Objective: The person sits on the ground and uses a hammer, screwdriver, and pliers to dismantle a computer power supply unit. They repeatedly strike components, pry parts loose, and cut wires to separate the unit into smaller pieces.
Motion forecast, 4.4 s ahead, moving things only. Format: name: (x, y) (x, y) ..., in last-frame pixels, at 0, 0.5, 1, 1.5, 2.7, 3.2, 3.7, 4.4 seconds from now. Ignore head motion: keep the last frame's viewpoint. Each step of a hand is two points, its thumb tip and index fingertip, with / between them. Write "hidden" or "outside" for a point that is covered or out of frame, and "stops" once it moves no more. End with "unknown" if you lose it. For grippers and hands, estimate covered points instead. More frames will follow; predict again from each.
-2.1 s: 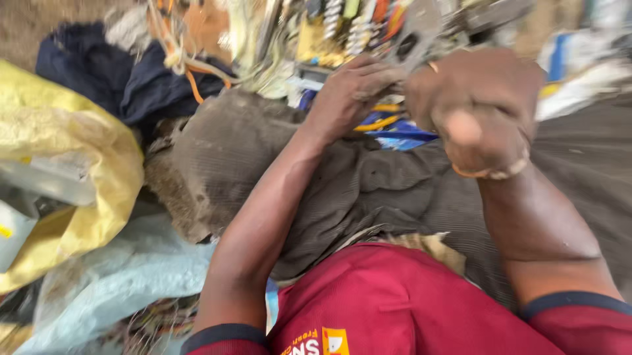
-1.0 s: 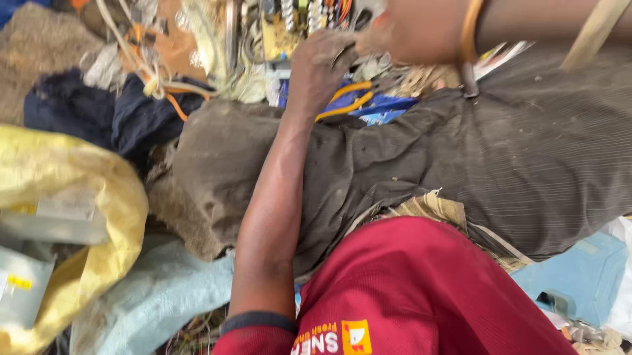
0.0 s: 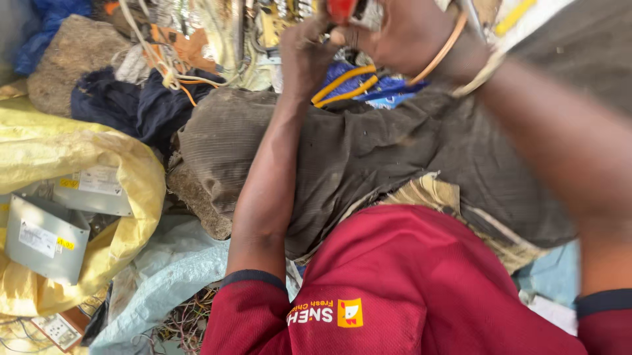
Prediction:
red-handled screwdriver: (338, 14) (329, 8) (333, 8) hidden (381, 136) stops
open power supply unit with circuit board: (278, 22) (278, 22) (278, 22) (278, 22) (311, 5) outside outside outside
left hand: (344, 31)/(339, 16) (342, 32)/(334, 13) (330, 31)/(331, 17) (311, 10)/outside outside outside unknown
right hand: (328, 41)/(330, 13) (335, 38)/(334, 16) (334, 34)/(337, 12) (389, 3)/(380, 1) (360, 82)/(350, 62) unknown

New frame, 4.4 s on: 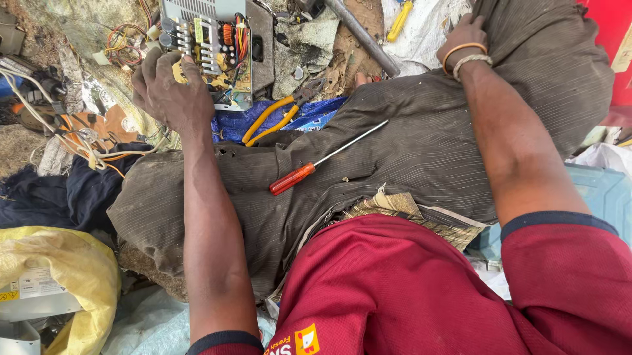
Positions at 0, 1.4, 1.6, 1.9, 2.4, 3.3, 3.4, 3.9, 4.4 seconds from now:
blue-handled metal snips: hidden hidden hidden (349, 84) (331, 98) (291, 108) (288, 105) (294, 106) (300, 97)
open power supply unit with circuit board: (207, 47) (215, 68) (200, 66) (200, 66) (210, 66) (214, 70) (212, 69) (214, 76) (217, 73)
left hand: (189, 61)/(179, 58) (225, 52)/(218, 51) (283, 80)/(270, 52) (317, 113)/(320, 103) (201, 54)/(182, 43) (174, 69)/(168, 63) (173, 69)/(167, 61) (175, 71)/(171, 66) (180, 72)/(175, 68)

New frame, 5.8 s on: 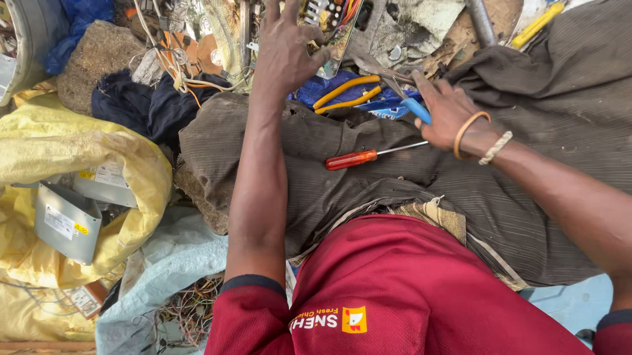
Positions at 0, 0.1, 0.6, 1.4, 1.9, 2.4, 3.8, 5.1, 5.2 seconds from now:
blue-handled metal snips: (397, 89) (389, 85) (377, 64) (419, 73) (377, 79) (362, 71) (396, 55) (409, 38) (401, 45)
left hand: (335, 53)/(321, 43) (330, 48)/(318, 42) (331, 41)/(316, 38) (329, 41)/(308, 53) (293, 13)/(286, 14) (285, 14)/(283, 18) unknown
right hand: (419, 127)/(419, 73) (413, 121)/(407, 72) (417, 84)/(387, 49) (428, 113)/(431, 65) (394, 112)/(390, 68) (378, 101)/(373, 61) (422, 94)/(447, 45) (430, 81)/(461, 36) (442, 85)/(458, 39)

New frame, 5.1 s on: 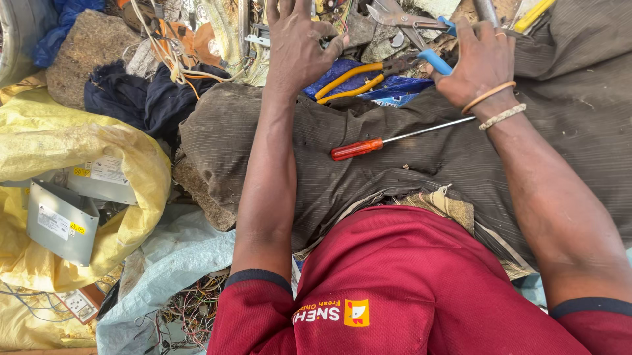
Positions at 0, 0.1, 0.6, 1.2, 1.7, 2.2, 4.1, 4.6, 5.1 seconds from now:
blue-handled metal snips: (410, 28) (402, 34) (381, 37) (372, 44) (370, 47) (366, 42) (396, 49) (372, 49) (365, 47)
open power supply unit with circuit board: (318, 16) (320, 17) (312, 25) (316, 29) (312, 28) (311, 25) (322, 30) (313, 36) (317, 29)
left hand: (348, 37)/(333, 33) (339, 39)/(326, 39) (334, 28)/(326, 30) (332, 16)/(322, 7) (317, 21)/(306, 37) (324, 22)/(314, 26) (312, 30)/(312, 25) (328, 26)/(321, 24) (311, 8)/(304, 10)
right hand: (431, 71)/(462, 25) (443, 75)/(460, 27) (415, 75)/(424, 43) (403, 80)/(419, 32) (412, 70)/(422, 30) (404, 63)/(412, 19) (436, 75)/(446, 27) (404, 75)/(418, 24) (413, 64)/(415, 32)

